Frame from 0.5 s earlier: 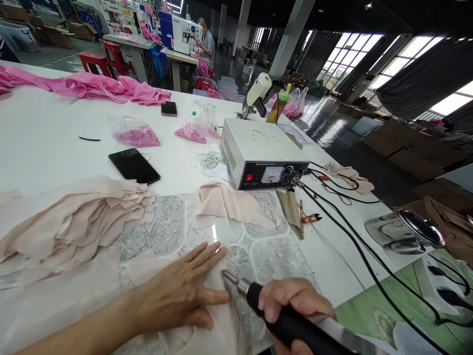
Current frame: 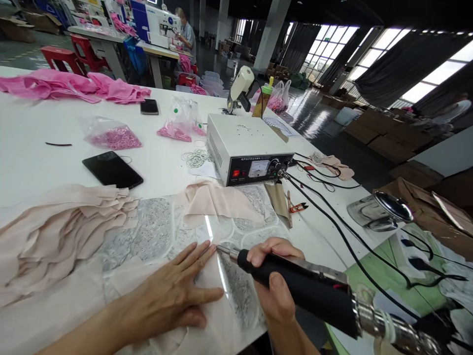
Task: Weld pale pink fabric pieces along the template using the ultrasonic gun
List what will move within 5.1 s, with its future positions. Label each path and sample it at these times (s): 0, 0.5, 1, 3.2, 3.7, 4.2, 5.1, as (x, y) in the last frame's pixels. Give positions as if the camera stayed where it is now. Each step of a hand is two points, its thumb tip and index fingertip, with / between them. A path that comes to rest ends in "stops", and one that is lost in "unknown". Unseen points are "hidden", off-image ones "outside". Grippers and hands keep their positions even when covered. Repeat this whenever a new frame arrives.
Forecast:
black ultrasonic welding gun: (310, 289) (315, 279) (315, 277) hidden hidden (307, 285) (311, 280)
left hand: (199, 317)/(225, 293) (200, 320)/(221, 295) (201, 320)/(224, 295) (205, 324)/(222, 300) (203, 326)/(221, 299) (208, 327)/(223, 301) (202, 331)/(223, 299)
right hand: (275, 272)/(276, 254) (271, 263)/(273, 246) (270, 260)/(271, 243) unknown

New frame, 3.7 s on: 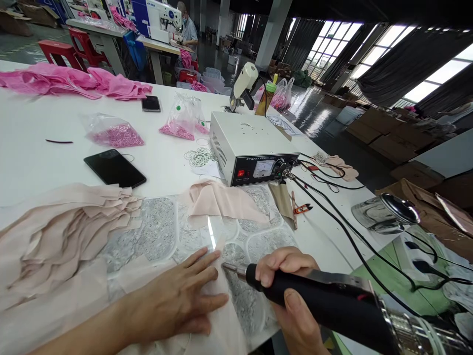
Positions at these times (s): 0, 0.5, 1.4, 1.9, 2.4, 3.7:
black ultrasonic welding gun: hidden (330, 296) (340, 297) (365, 342) outside outside
pale pink fabric piece: (192, 312) (192, 312) (192, 312) (190, 318) outside outside
left hand: (210, 329)/(227, 302) (215, 331)/(230, 303) (210, 335)/(230, 302) (198, 295)/(198, 290) outside outside

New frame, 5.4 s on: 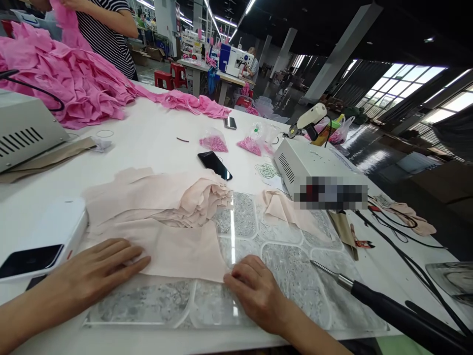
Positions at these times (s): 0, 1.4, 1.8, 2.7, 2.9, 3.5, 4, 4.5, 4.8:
pale pink fabric piece: (170, 251) (173, 246) (176, 253) (176, 259) (176, 256) (177, 252) stops
left hand: (116, 265)/(149, 263) (136, 261)/(148, 262) (114, 280)/(155, 276) (222, 262)/(223, 268) (221, 254)/(222, 263) (222, 255)/(218, 261) (174, 266)/(193, 269) (180, 281)/(191, 272) (199, 275)/(208, 271)
right hand: (238, 276)/(226, 282) (244, 259)/(240, 267) (244, 270)/(232, 275) (240, 257)/(241, 266) (240, 250)/(241, 260) (239, 251)/(236, 256) (250, 272)/(241, 279) (246, 280)/(237, 280) (247, 274)/(238, 278)

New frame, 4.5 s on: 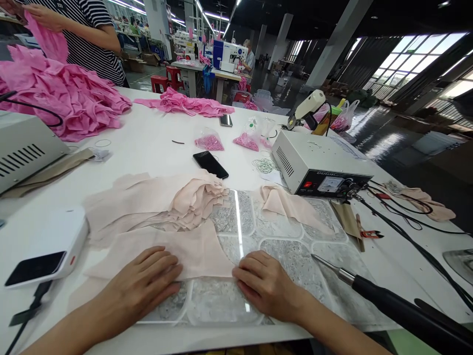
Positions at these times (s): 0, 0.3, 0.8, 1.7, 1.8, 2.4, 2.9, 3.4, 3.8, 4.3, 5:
pale pink fabric piece: (174, 253) (172, 253) (193, 257) (224, 252) (226, 250) (227, 248) (226, 248) (224, 248) (222, 247) stops
left hand: (175, 281)/(186, 271) (193, 275)/(202, 270) (179, 244)/(184, 245) (273, 280)/(273, 284) (269, 280)/(277, 281) (269, 293)/(281, 287) (277, 278)/(282, 279) (276, 269)/(278, 278) (269, 267)/(273, 278) (267, 265)/(271, 276) (262, 265)/(263, 276)
right hand: (241, 277)/(232, 278) (242, 272)/(234, 275) (247, 257)/(247, 266) (286, 288)/(276, 293) (285, 282)/(279, 292) (272, 281)/(278, 285) (278, 277)/(275, 282) (278, 274)/(274, 280) (275, 274)/(272, 282) (272, 268)/(265, 275) (280, 270)/(283, 276)

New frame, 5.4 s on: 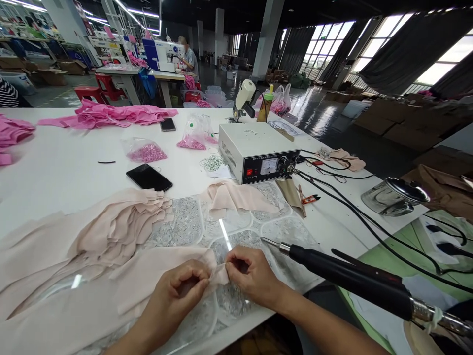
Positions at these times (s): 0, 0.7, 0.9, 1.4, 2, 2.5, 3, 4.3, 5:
black ultrasonic welding gun: (356, 281) (356, 281) (356, 281) (356, 281) (356, 281) (356, 281) (356, 281) (343, 251) (327, 245)
pale pink fabric piece: (159, 276) (178, 273) (188, 269) (188, 261) (185, 266) stops
left hand: (207, 278)/(207, 289) (223, 272)/(228, 265) (228, 279)/(245, 272) (232, 281)/(244, 266) (240, 288)/(249, 268) (248, 293)/(263, 267) (245, 295)/(261, 270) (256, 299)/(259, 270) (262, 302)/(259, 270)
right hand: (229, 265)/(227, 272) (264, 272)/(255, 265) (274, 275)/(264, 266) (275, 288)/(267, 282) (272, 292)/(266, 285) (278, 289)/(268, 287) (308, 282)/(307, 261) (338, 252)/(314, 240) (322, 246)/(303, 235)

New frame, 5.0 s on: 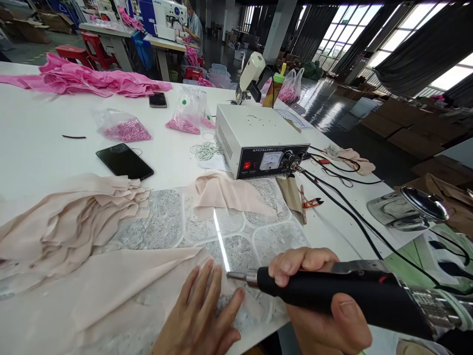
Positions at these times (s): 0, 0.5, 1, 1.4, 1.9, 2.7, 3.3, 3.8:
black ultrasonic welding gun: (351, 298) (345, 296) (341, 293) (329, 285) (328, 280) outside stops
pale pink fabric piece: (148, 286) (148, 286) (148, 286) (148, 286) (148, 286) (180, 291) (157, 343) (83, 314)
left hand: (243, 328)/(244, 289) (243, 327)/(243, 293) (242, 327)/(243, 290) (242, 325)/(242, 289) (242, 327)/(242, 288) (204, 254)/(198, 266) (150, 303)/(160, 311) (27, 260)/(68, 259)
right hand: (344, 300)/(312, 271) (337, 296)/(307, 271) (327, 291)/(302, 267) (317, 283)/(293, 260) (315, 279)/(292, 259) (302, 312)/(287, 306) (226, 314)/(220, 319) (201, 254)/(201, 261)

